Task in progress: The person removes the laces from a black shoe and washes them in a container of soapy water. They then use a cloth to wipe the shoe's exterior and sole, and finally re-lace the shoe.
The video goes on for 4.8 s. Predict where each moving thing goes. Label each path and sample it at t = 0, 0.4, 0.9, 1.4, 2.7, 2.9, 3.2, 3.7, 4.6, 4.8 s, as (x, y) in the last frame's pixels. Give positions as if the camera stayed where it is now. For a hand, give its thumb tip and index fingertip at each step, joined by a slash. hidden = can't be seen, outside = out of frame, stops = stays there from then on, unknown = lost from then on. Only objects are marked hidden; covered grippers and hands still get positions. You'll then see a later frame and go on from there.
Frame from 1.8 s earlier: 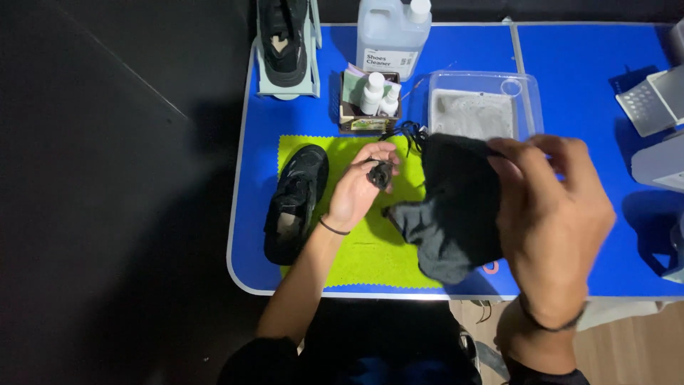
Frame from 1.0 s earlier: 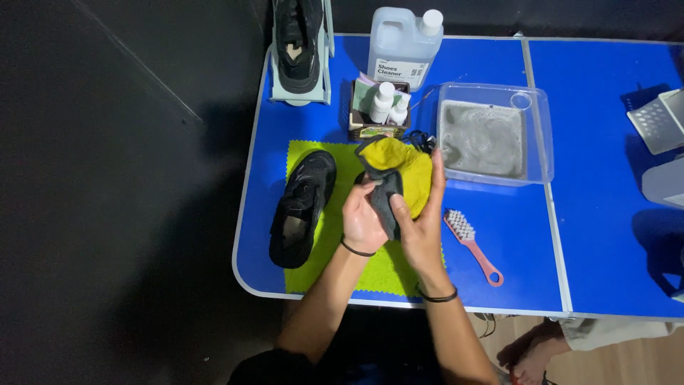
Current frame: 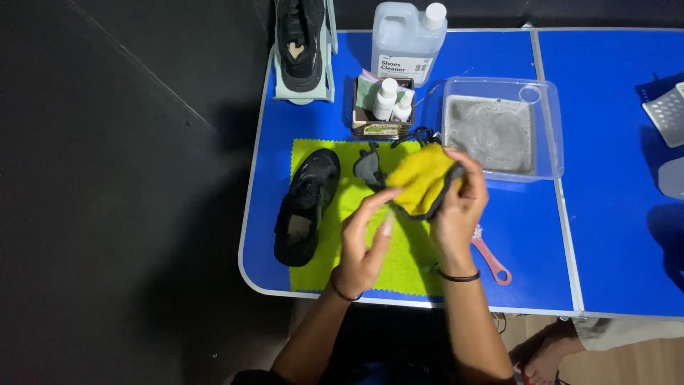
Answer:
yellow and gray cloth: (417, 180) (394, 193) (392, 221) (403, 210) (403, 225) (409, 224) (404, 221) (408, 218) (402, 220) (400, 219)
left hand: (387, 222)/(397, 191) (389, 200)/(376, 160) (364, 189)/(391, 190) (375, 199)/(394, 173) (399, 204)/(393, 192) (398, 203)/(403, 191) (392, 199)/(388, 185) (407, 213)/(400, 192) (384, 204)/(385, 189) (371, 202)/(372, 171)
right hand: (447, 177)/(450, 152) (405, 203)/(402, 167) (389, 214)/(395, 177) (392, 211)/(400, 205) (412, 204)/(410, 189) (423, 194)/(415, 188) (418, 198)/(412, 186) (423, 190)/(421, 178) (429, 182)/(425, 199) (428, 187)/(424, 172)

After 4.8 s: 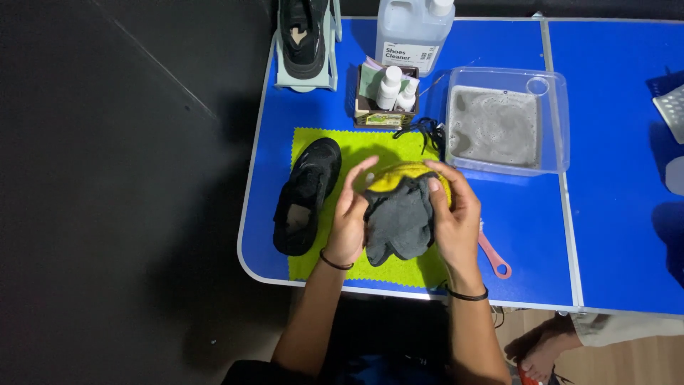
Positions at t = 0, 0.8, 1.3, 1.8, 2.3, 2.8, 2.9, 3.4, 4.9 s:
yellow and gray cloth: (402, 211) (391, 199) (390, 201) (377, 192) (359, 196) (361, 203) (361, 205) (367, 214) (403, 200)
black shoelace: hidden hidden hidden (385, 190) (418, 201) (426, 224) (425, 260) stops
left hand: (373, 192)/(374, 161) (378, 185)/(377, 185) (378, 188)/(377, 185) (360, 184)/(362, 182) (337, 181)/(337, 178) (350, 191)/(356, 188) (357, 194)/(361, 193) (361, 212)/(356, 199) (314, 207)/(327, 198)
right hand: (431, 179)/(428, 163) (411, 194)/(413, 172) (418, 190)/(412, 182) (388, 200)/(390, 180) (448, 197)/(451, 195) (455, 208)/(451, 197) (448, 210)/(446, 193) (410, 221)/(399, 178) (532, 225)/(485, 205)

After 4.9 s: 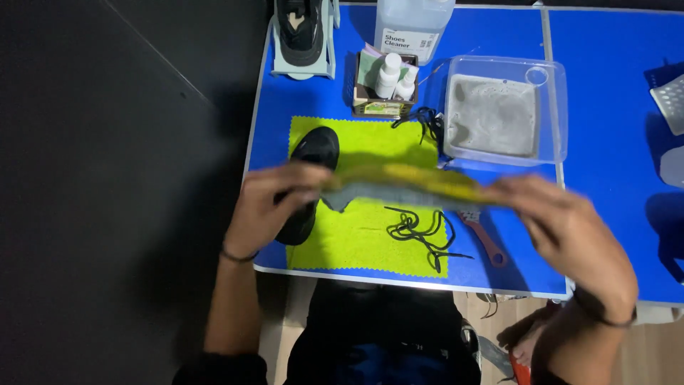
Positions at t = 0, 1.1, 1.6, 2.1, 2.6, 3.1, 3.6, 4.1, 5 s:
yellow and gray cloth: (404, 187) (389, 217) (393, 219) (411, 228) (409, 226) (459, 165) (429, 236) (426, 234) (426, 230)
pink scrub brush: (479, 231) (479, 231) (479, 231) (479, 231) (479, 231) (479, 231) hidden hidden (503, 265)
left hand: (315, 194)/(328, 184) (365, 233)/(367, 211) (362, 210)/(371, 191) (342, 232)/(356, 227) (351, 236)/(367, 220) (366, 146)/(373, 131) (352, 270)/(367, 266) (354, 230)/(362, 221) (396, 226)/(396, 195)
right hand: (531, 212)/(485, 192) (426, 191)/(423, 176) (421, 195)/(425, 188) (466, 217)/(479, 223) (452, 231)/(449, 226) (578, 144)/(563, 150) (519, 310)/(512, 293) (496, 258)/(494, 246) (490, 287)/(492, 259)

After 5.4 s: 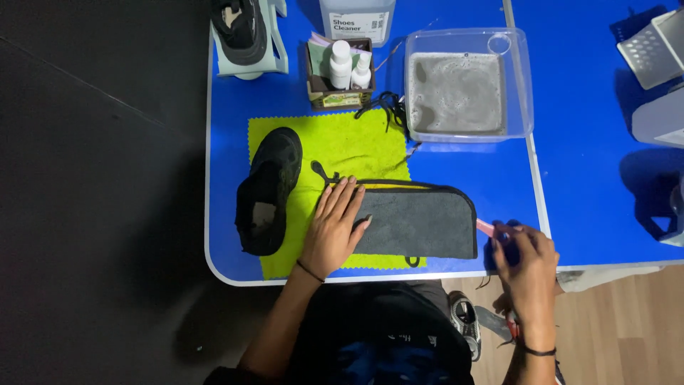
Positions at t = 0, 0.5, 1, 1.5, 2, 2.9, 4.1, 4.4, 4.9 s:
pink scrub brush: (487, 229) (492, 237) (531, 219) (510, 193) stops
left hand: (370, 220)/(365, 188) (369, 220)/(364, 187) (369, 220)/(364, 187) (342, 201)/(348, 177) (329, 195)/(342, 180) (336, 187)/(352, 183) (342, 198)/(347, 185) (345, 195)/(351, 187) (345, 217)/(340, 211)
right hand: (494, 244)/(500, 228) (507, 263)/(519, 252) (548, 243)/(558, 241) (511, 218)/(523, 210) (465, 212)/(464, 210) (466, 215)/(473, 203) (466, 223)/(475, 194) (489, 230)/(481, 220) (461, 241)/(466, 217)

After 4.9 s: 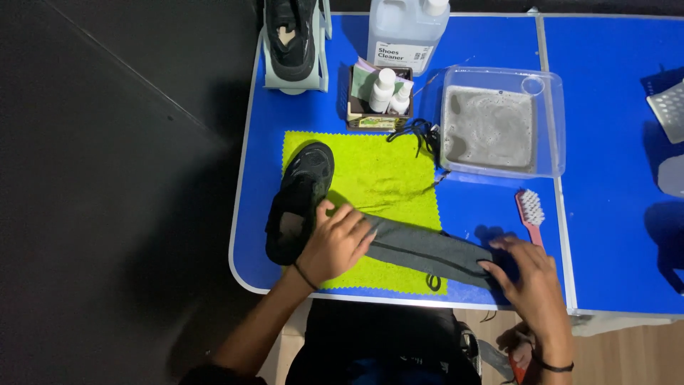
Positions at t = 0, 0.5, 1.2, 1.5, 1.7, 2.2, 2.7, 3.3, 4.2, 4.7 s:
yellow and gray cloth: (422, 250) (420, 251) (424, 254) (424, 257) (424, 265) (426, 264) (428, 268) (434, 256) (444, 247) (478, 253)
left hand: (373, 236)/(368, 228) (374, 240)/(383, 221) (396, 242)/(406, 232) (397, 241)/(404, 241) (398, 267)/(401, 252) (424, 278)/(428, 257) (417, 278)/(424, 260) (415, 269)/(424, 245) (471, 237)/(507, 229) (515, 230)/(551, 247)
right hand: (483, 272)/(490, 248) (468, 274)/(476, 256) (478, 275)/(477, 264) (467, 282)/(473, 266) (463, 286)/(470, 273) (459, 282)/(465, 265) (461, 291)/(463, 277) (464, 263)/(463, 262) (439, 255)/(439, 233) (448, 255)/(437, 232)

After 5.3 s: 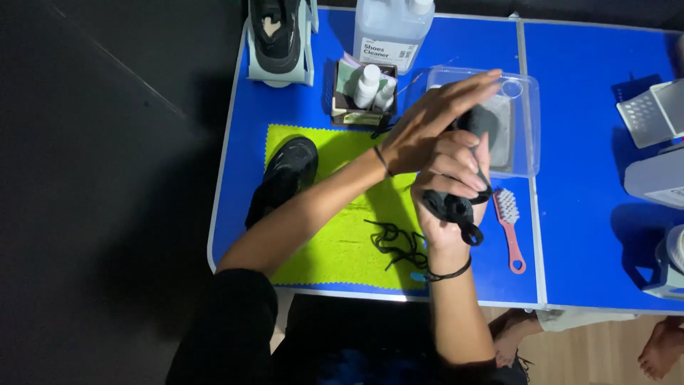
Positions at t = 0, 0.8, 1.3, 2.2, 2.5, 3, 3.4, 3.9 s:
yellow and gray cloth: (465, 171) (508, 134) (504, 117) (501, 116) (514, 111) (520, 125) (508, 114) (508, 119)
left hand: (478, 177)/(497, 92) (507, 99)/(513, 99) (482, 110)/(484, 115) (498, 134)/(482, 119) (478, 94)/(526, 74) (506, 102)/(533, 102) (483, 114)/(489, 114) (520, 137)/(501, 121)
right hand: (480, 134)/(475, 145) (502, 115)/(492, 125) (511, 124)/(517, 124) (519, 112)/(517, 105) (495, 118)/(510, 133) (500, 139)/(489, 139) (524, 122)/(520, 104) (533, 86)/(524, 96)

